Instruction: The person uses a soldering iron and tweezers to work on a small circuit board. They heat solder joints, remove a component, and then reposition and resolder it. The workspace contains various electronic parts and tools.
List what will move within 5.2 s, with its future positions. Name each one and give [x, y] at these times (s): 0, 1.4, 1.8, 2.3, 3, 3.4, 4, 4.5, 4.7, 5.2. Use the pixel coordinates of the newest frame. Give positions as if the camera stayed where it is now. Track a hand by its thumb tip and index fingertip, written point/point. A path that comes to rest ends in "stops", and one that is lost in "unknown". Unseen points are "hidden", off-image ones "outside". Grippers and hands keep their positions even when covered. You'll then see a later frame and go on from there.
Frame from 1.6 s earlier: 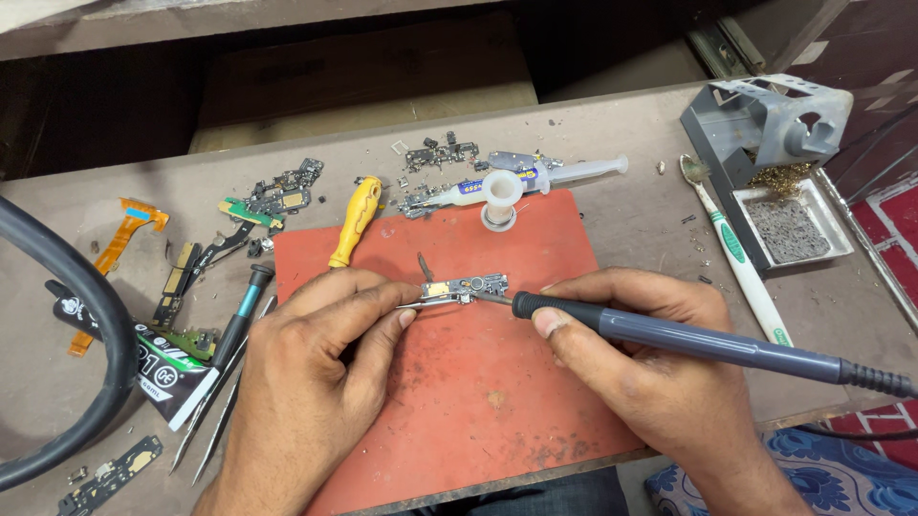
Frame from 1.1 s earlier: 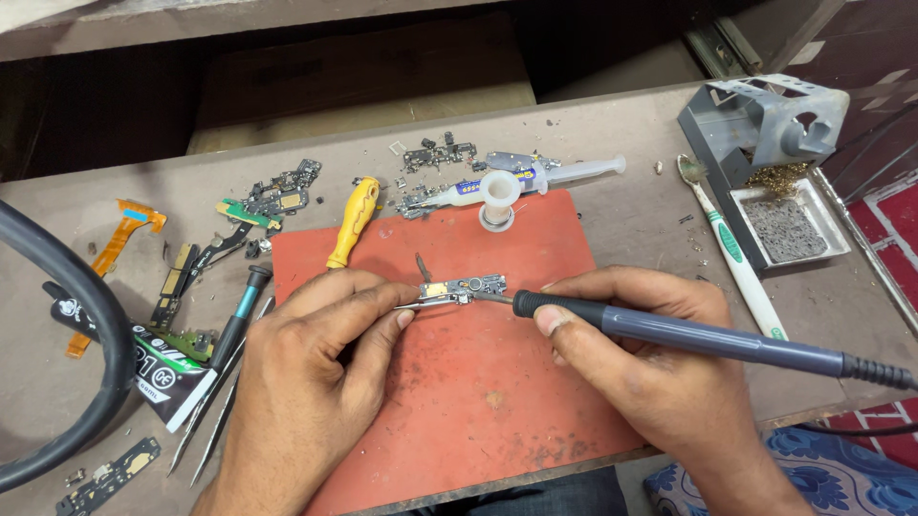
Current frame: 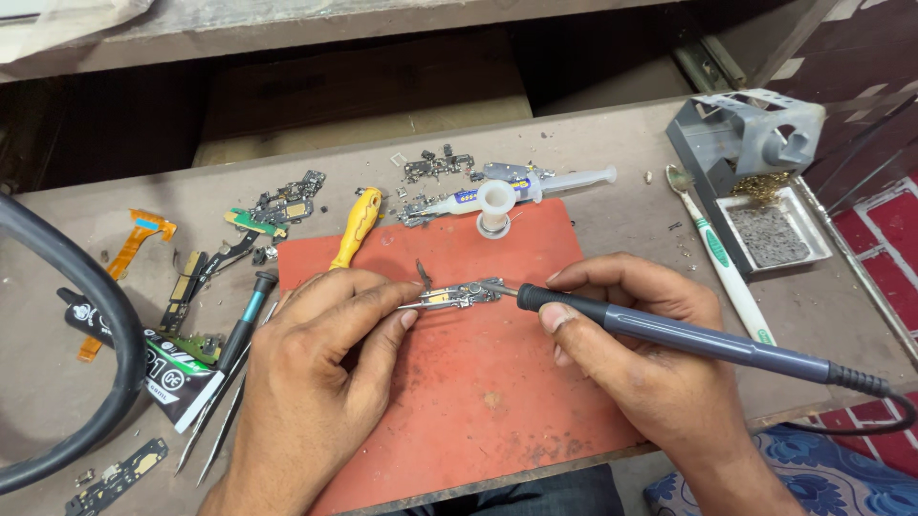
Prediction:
blue-grey soldering iron: [674, 334] outside outside [887, 174] [865, 181] stops
curved silver tweezers: [409, 307] [814, 63] [805, 76] [805, 81] [768, 233] [637, 231] [542, 245] [554, 262] [553, 265] [531, 303]
small dark circuit board with gold pad: [462, 294] hidden hidden hidden [457, 302] [457, 302] [457, 302] [436, 304] stops
left hand: [405, 313]/[408, 287] [819, 73]/[829, 54] [807, 86]/[827, 61] [805, 91]/[826, 70] [770, 228]/[760, 215] [634, 235]/[618, 192] [485, 248]/[490, 211] [412, 313]/[421, 286] [414, 313]/[417, 300] [411, 311]/[414, 303]
right hand: [557, 316]/[554, 289] [913, 114]/outside outside [917, 124]/outside [833, 259]/[817, 228] [646, 255]/[632, 235] [547, 251]/[532, 227] [532, 268]/[531, 251] [524, 278]/[524, 257] [495, 313]/[496, 299]

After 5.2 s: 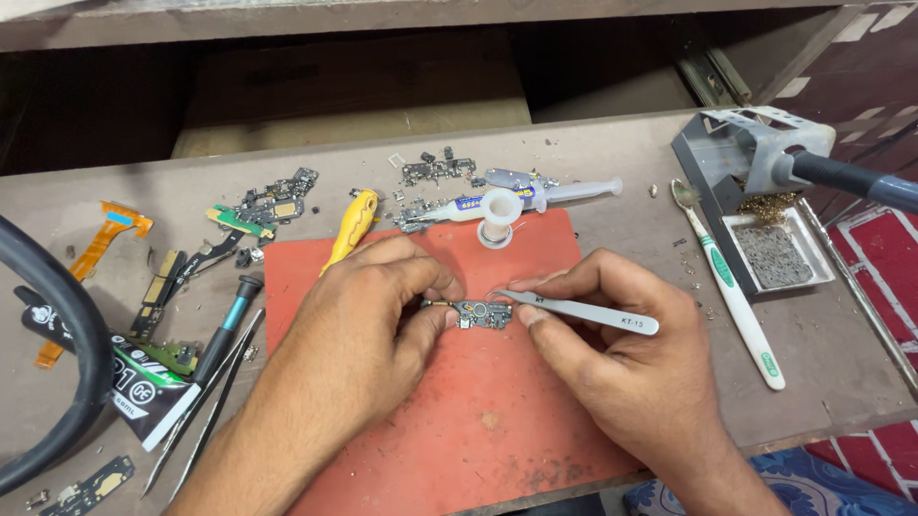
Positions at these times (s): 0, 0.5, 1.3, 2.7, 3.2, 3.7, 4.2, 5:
curved silver tweezers: [574, 308] [565, 312] [561, 308] [613, 282] [605, 295] [583, 288] [601, 289] [543, 271]
small dark circuit board with gold pad: [470, 314] [464, 317] [464, 317] [477, 287] [488, 295] [477, 308] [471, 309] [489, 310]
left hand: [444, 314]/[446, 305] [440, 317]/[442, 308] [447, 321]/[444, 311] [460, 311]/[479, 245] [455, 304]/[471, 263] [440, 337]/[443, 301] [438, 328]/[443, 282] [519, 311]/[540, 253]
right hand: [534, 318]/[536, 302] [523, 319]/[537, 315] [519, 317]/[535, 311] [574, 276]/[556, 260] [539, 309]/[543, 287] [540, 297]/[543, 258] [570, 280]/[567, 247] [644, 313]/[680, 254]

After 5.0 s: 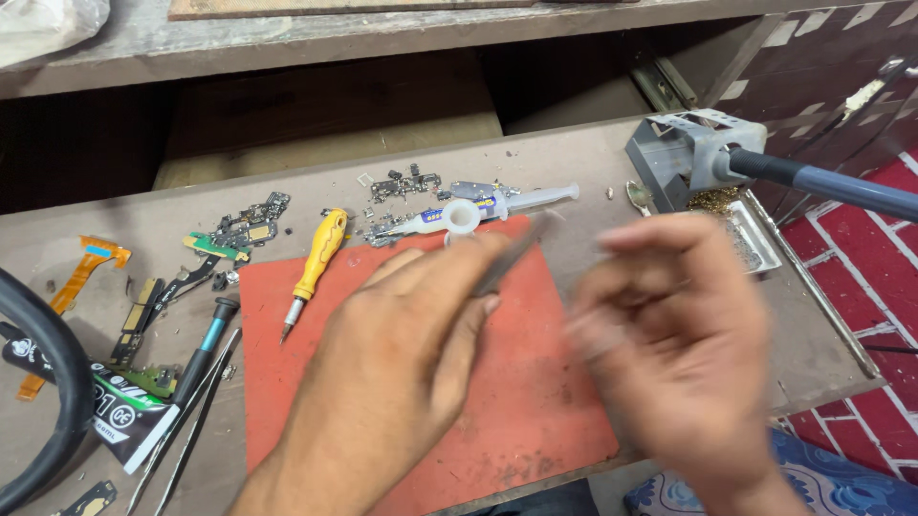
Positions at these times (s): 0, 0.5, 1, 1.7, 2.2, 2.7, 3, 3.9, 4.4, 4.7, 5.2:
blue-grey soldering iron: [832, 186] [856, 193] [910, 192] outside outside outside [894, 272] outside [881, 274] [882, 273] outside
curved silver tweezers: [496, 269] [409, 261] [402, 248] [690, 121] [760, 77] [762, 84] [751, 79] [742, 85] [743, 91] [744, 90] [751, 94]
left hand: [477, 308]/[491, 253] [424, 272]/[442, 269] [428, 270]/[437, 251] [700, 134]/[706, 121] [768, 92]/[768, 76] [769, 108]/[761, 97] [755, 102]/[750, 99] [742, 117]/[735, 103] [745, 113]/[736, 105] [749, 116]/[737, 107] [751, 119]/[743, 108]
right hand: [594, 306]/[624, 249] [810, 175]/[849, 165] outside/[871, 209] [894, 194]/[904, 210] outside/[896, 211] [855, 222]/[843, 220] [799, 222]/[811, 194] [824, 216]/[814, 205] [797, 219]/[804, 206] [802, 220]/[807, 206] [875, 238]/[856, 233]

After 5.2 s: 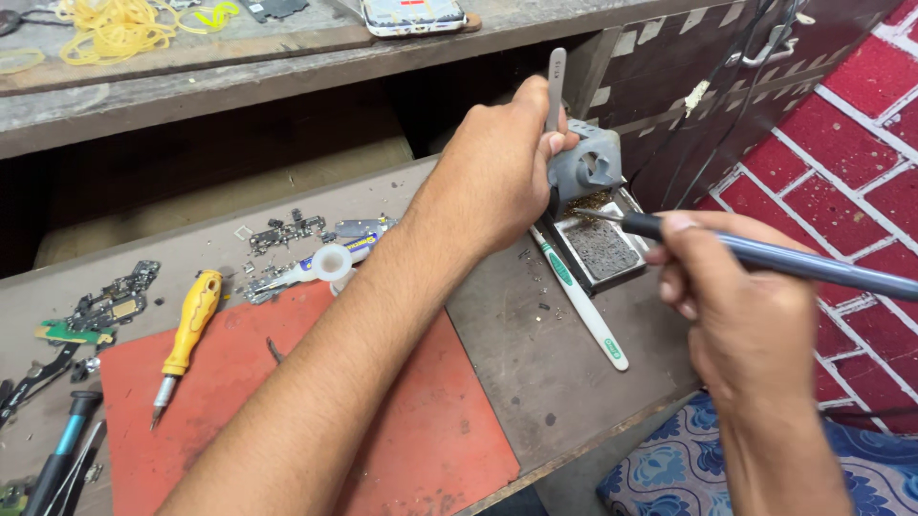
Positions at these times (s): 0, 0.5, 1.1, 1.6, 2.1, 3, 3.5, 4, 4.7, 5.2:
blue-grey soldering iron: [767, 257] [737, 284] [513, 363] [495, 366] [495, 367] [499, 398] [498, 394] [499, 387] stops
curved silver tweezers: [554, 109] [391, 125] [227, 352] [209, 355] [212, 357] [204, 357] [208, 355] stops
small dark circuit board with gold pad: [370, 357] [370, 357] [370, 357] [353, 364] [350, 369] stops
left hand: [559, 131]/[551, 122] [409, 162]/[410, 157] [261, 368]/[260, 364] [243, 377]/[240, 386] [241, 368]/[247, 397] [239, 361]/[241, 391] [236, 362]/[246, 382] [241, 360]/[246, 388] stops
right hand: [676, 223]/[665, 220] [681, 250]/[644, 263] [425, 354]/[408, 336] [409, 360]/[398, 338] [403, 360]/[390, 340] [400, 405]/[390, 376] [401, 408]/[389, 378] [401, 398]/[401, 373] stops

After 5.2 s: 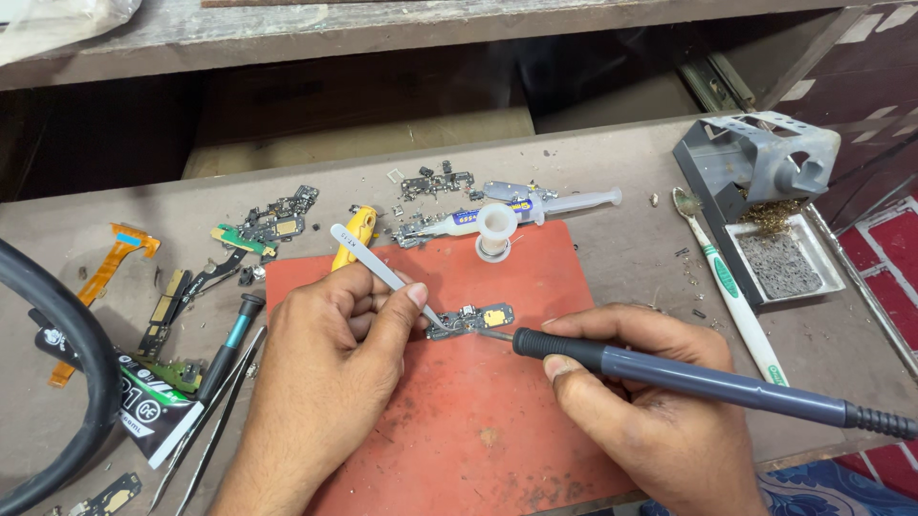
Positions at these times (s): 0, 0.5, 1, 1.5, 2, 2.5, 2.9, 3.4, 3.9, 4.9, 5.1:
blue-grey soldering iron: [674, 376] [679, 375] [711, 288] [717, 273] [715, 273] [714, 273] [713, 273] [687, 387] [678, 393] stops
left hand: [416, 289]/[412, 316] [416, 288]/[412, 305] [417, 289]/[411, 312] [417, 290]/[416, 305] [418, 287]/[411, 310] [418, 285]/[412, 308] [420, 286]/[414, 308] [416, 285]/[413, 295] stops
right hand: [558, 365]/[558, 338] [563, 358]/[559, 330] [615, 269]/[605, 254] [622, 251]/[604, 248] [620, 253]/[601, 248] [617, 254]/[599, 245] [620, 254]/[601, 247] [564, 362]/[561, 330] [556, 375]/[555, 347] stops

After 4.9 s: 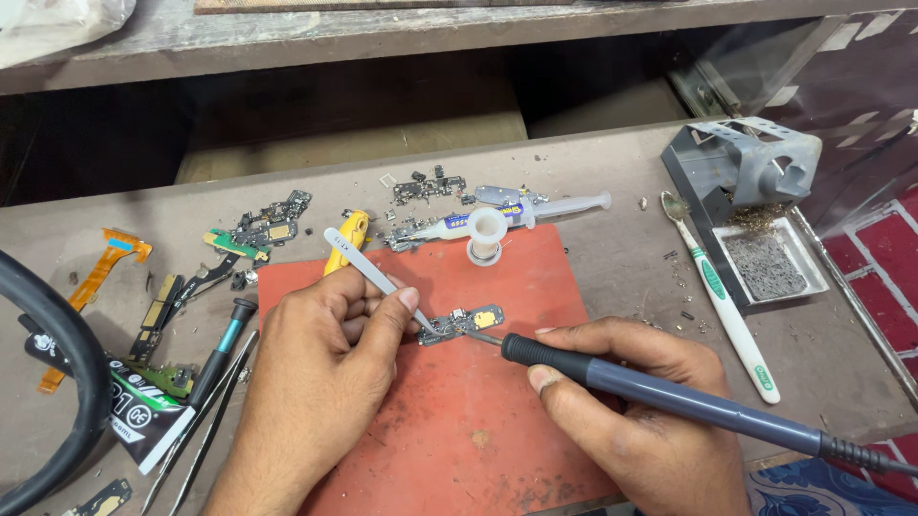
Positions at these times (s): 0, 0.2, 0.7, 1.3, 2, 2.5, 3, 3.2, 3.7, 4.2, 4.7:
left hand: [409, 290]/[404, 303] [407, 291]/[404, 299] [410, 291]/[405, 305] [412, 292]/[405, 315] [407, 298]/[409, 313] [409, 294]/[408, 328] [408, 296]/[408, 315] [410, 295]/[411, 309] stops

